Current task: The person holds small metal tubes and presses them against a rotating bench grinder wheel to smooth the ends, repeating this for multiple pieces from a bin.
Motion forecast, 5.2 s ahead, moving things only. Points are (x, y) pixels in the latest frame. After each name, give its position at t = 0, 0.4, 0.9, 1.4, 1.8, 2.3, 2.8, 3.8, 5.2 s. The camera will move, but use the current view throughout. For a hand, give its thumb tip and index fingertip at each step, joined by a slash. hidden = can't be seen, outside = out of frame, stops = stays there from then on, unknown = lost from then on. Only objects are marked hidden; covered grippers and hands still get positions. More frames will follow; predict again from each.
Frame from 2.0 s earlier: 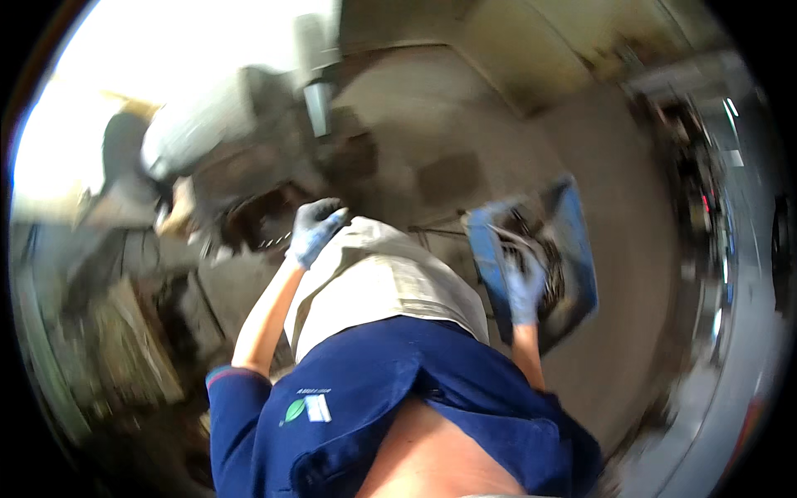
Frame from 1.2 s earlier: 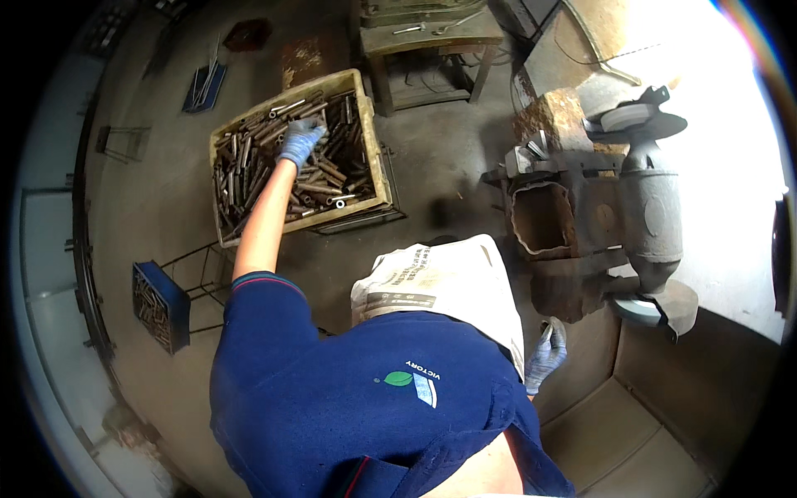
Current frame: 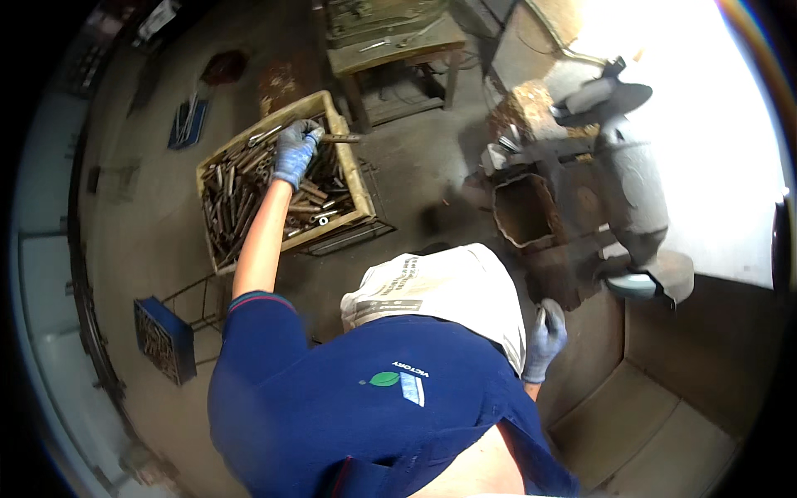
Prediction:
brown perforated metal tube: (339, 138) (550, 233) (582, 277) (591, 286) (598, 290) (594, 271) (592, 283) (605, 287) (596, 288)
left hand: (324, 132)/(324, 131) (537, 206)/(535, 206) (579, 249)/(573, 253) (584, 267)/(585, 268) (594, 276)/(595, 278) (590, 255)/(590, 258) (591, 267)/(591, 270) (595, 262)/(597, 263) (596, 272)/(595, 274)
right hand: (539, 310)/(544, 301) (528, 275)/(556, 256) (568, 300)/(584, 297) (577, 310)/(593, 304) (586, 312)/(595, 308) (587, 291)/(594, 287) (586, 304)/(589, 298) (582, 315)/(604, 309) (587, 310)/(594, 303)

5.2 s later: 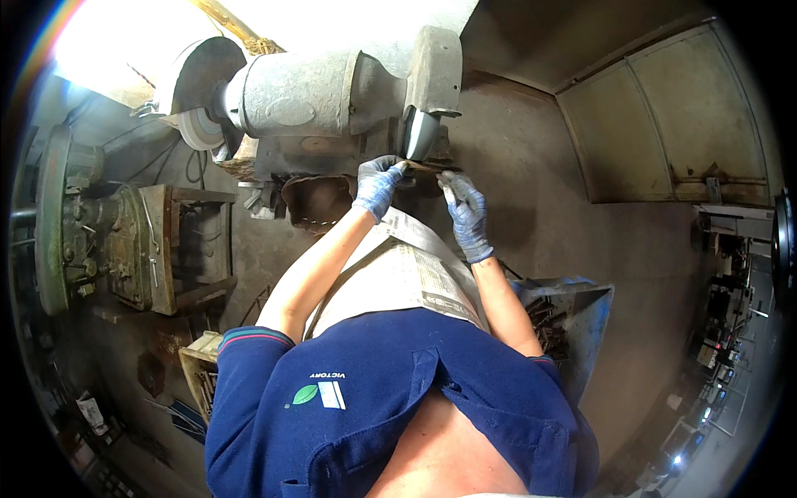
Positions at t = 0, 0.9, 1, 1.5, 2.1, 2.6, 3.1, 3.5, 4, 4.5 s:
brown perforated metal tube: (425, 167) (404, 162) (401, 161) (414, 189) (488, 275) hidden hidden hidden hidden hidden
left hand: (405, 162)/(407, 163) (389, 157)/(391, 161) (383, 156)/(386, 159) (384, 190)/(387, 183) (436, 248)/(440, 238) (308, 254)/(310, 251) (218, 367)/(219, 365) (214, 357)/(206, 355) (215, 364)/(210, 362) (217, 367)/(215, 365)
right hand: (446, 187)/(442, 175) (425, 182)/(423, 173) (421, 181)/(418, 171) (422, 231)/(433, 203) (470, 324)/(500, 295) (552, 322)/(560, 313) (444, 246)/(441, 236) (437, 243)/(434, 230) (449, 256)/(445, 247) (442, 265)/(438, 258)

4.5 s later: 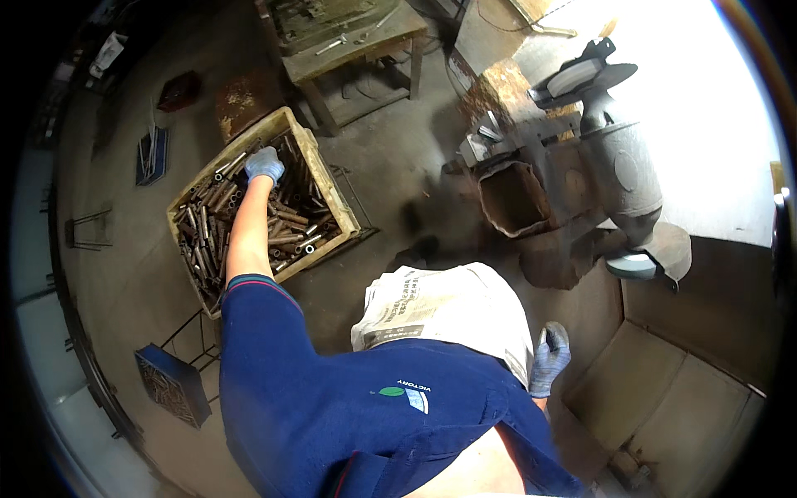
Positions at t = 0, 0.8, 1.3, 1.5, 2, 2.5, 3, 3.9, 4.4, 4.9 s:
brown perforated metal tube: hidden (276, 144) (534, 219) (567, 277) (578, 302) (577, 305) (594, 295) (598, 279) (597, 278) (590, 253)
left hand: (275, 161)/(273, 157) (280, 148)/(275, 141) (513, 216)/(526, 201) (552, 268)/(565, 255) (582, 281)/(586, 283) (589, 304)/(585, 301) (581, 272)/(582, 272) (589, 262)/(590, 262) (592, 264)/(593, 265) (583, 237)/(583, 238)
right hand: (543, 333)/(548, 326) (542, 341)/(547, 333) (549, 295)/(553, 278) (563, 307)/(565, 292) (544, 323)/(570, 315) (569, 322)/(576, 315) (586, 329)/(594, 318) (589, 303)/(597, 295) (592, 301)/(595, 294) (587, 275)/(591, 272)

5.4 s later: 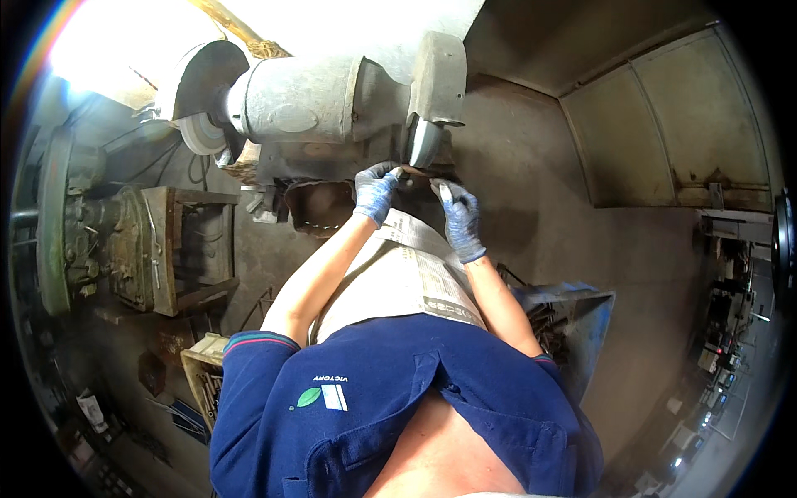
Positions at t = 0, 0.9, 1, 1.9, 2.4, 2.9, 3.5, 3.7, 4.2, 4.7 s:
brown perforated metal tube: (417, 172) (413, 192) (412, 192) (418, 196) (421, 183) (429, 172) (400, 168) (418, 172) (399, 167) (412, 197)
left hand: (399, 167)/(402, 169) (381, 192)/(388, 185) (382, 192)/(388, 185) (392, 183)/(393, 186) (396, 185)/(396, 179) (406, 170)/(409, 169) (382, 169)/(385, 169) (399, 168)/(401, 170) (383, 164)/(386, 166) (383, 197)/(386, 189)
right hand: (439, 188)/(434, 182) (422, 244)/(432, 208) (422, 244)/(433, 207) (428, 239)/(436, 210) (439, 216)/(441, 196) (453, 193)/(446, 183) (421, 188)/(420, 181) (439, 188)/(435, 182) (424, 184)/(419, 176) (419, 244)/(434, 212)

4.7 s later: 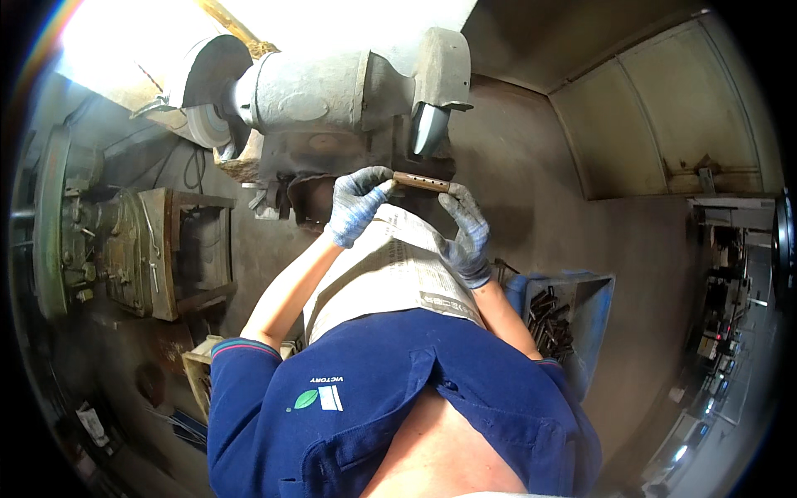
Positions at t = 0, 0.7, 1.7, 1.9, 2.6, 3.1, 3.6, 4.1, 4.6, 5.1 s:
brown perforated metal tube: (421, 182) (475, 241) hidden hidden hidden hidden hidden hidden hidden hidden
brown perforated metal tube: hidden hidden hidden hidden hidden (224, 370) (294, 290) (365, 247) (399, 250) (393, 223)
left hand: (392, 184)/(394, 177) (444, 234)/(450, 225) (242, 330)/(243, 325) (228, 378)/(229, 377) (220, 356)/(223, 354) (224, 374)/(230, 371) (302, 309)/(300, 296) (370, 262)/(379, 251) (364, 255)/(369, 245) (368, 223)/(372, 216)
right hand: (430, 227)/(443, 195) (467, 302)/(490, 265) (474, 241)/(474, 230) (452, 228)/(451, 218) (469, 255)/(469, 245) (458, 248)/(455, 239) (335, 320)/(316, 300) (380, 319)/(374, 291) (424, 280)/(423, 259) (420, 252)/(416, 233)

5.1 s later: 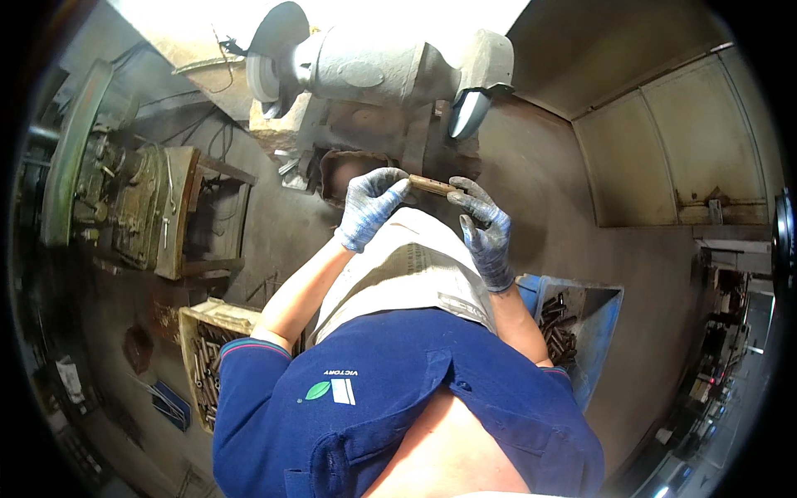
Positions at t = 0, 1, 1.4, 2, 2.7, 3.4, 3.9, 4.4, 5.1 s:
brown perforated metal tube: (431, 186) (459, 154) (462, 151) (442, 145) (442, 147) (451, 158) (452, 170) (458, 170) (465, 152)
left hand: (406, 185)/(410, 180) (433, 152)/(435, 150) (441, 149)/(443, 149) (425, 143)/(428, 144) (427, 141)/(429, 142) (418, 149)/(423, 151) (428, 151)/(428, 161) (433, 166)/(435, 160) (446, 150)/(448, 148)
right hand: (455, 213)/(452, 196) (470, 184)/(474, 166) (475, 175)/(478, 161) (462, 164)/(458, 157) (461, 164)/(457, 159) (461, 199)/(471, 173) (456, 213)/(468, 186) (479, 203)/(480, 185) (485, 173)/(480, 164)

